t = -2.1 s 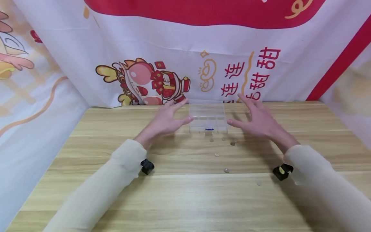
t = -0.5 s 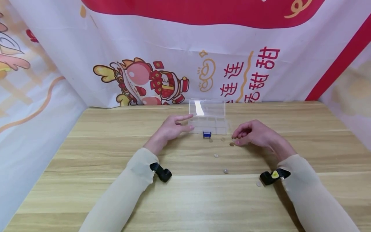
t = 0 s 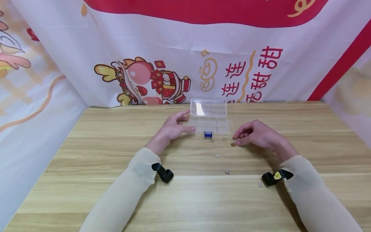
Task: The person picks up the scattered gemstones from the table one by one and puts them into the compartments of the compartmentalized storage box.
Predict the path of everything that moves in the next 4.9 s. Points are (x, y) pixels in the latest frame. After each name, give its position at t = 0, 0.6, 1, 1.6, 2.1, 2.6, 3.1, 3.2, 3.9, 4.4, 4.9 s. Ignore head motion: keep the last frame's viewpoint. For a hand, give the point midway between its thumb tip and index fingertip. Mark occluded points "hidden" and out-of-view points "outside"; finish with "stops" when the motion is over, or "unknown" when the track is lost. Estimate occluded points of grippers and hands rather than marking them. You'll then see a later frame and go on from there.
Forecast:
small translucent gemstone: (235, 139) (234, 138) (234, 135) (236, 128) (234, 123) (233, 119) (227, 117) stops
right hand: (231, 140) (232, 138) (232, 134) (233, 128) (232, 123) (230, 118) (225, 117) stops

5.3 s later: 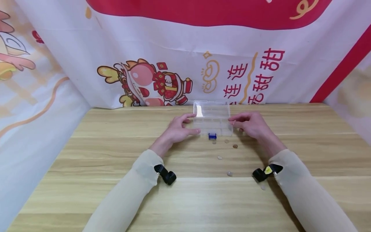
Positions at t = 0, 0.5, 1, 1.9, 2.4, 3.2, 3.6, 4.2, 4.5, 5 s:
pale whitish gemstone: (263, 187) (263, 187) (263, 187) (263, 187) (263, 187) (263, 187) (257, 179) (258, 176) (254, 170) (246, 159)
right hand: (227, 121) (227, 121) (229, 122) (239, 136) (246, 156) (259, 183) (254, 178) (254, 176) (250, 169) (241, 159)

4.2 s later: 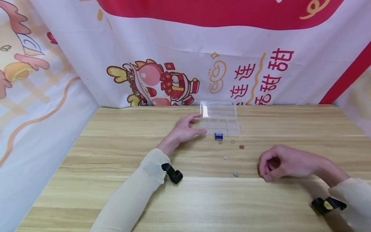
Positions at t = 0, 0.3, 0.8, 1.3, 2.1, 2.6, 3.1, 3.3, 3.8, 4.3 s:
pale whitish gemstone: (264, 177) (261, 171) (253, 159) (247, 146) (243, 138) (240, 130) (236, 126) (234, 124) (230, 119) (227, 118)
right hand: (260, 177) (257, 170) (248, 159) (244, 147) (241, 138) (238, 130) (233, 127) (231, 126) (228, 120) (224, 117)

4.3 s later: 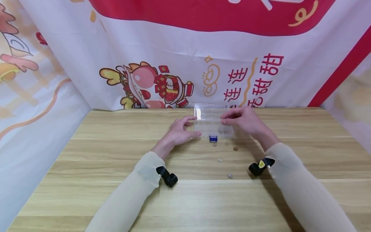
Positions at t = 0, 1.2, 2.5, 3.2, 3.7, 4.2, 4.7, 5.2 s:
right hand: (218, 120) (216, 123) (216, 123) (215, 124) (216, 124) (217, 121) (220, 127) (229, 138)

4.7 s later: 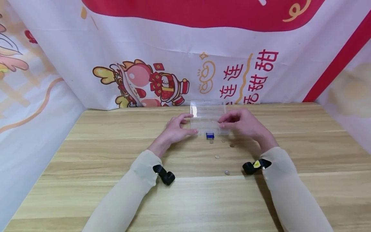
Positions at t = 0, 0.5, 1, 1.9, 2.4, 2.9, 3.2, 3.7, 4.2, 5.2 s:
brown gemstone: (232, 145) (232, 145) (232, 145) (231, 144) (230, 141) (228, 134) (226, 130) (223, 122) (217, 119) (212, 114)
right hand: (217, 124) (225, 135) (229, 143) (228, 144) (227, 141) (226, 136) (224, 131) (221, 123) (215, 120) (209, 115)

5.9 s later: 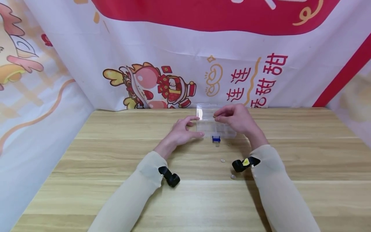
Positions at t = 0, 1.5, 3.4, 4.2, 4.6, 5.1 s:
brown gemstone: (214, 117) (211, 122) hidden (211, 124) stops

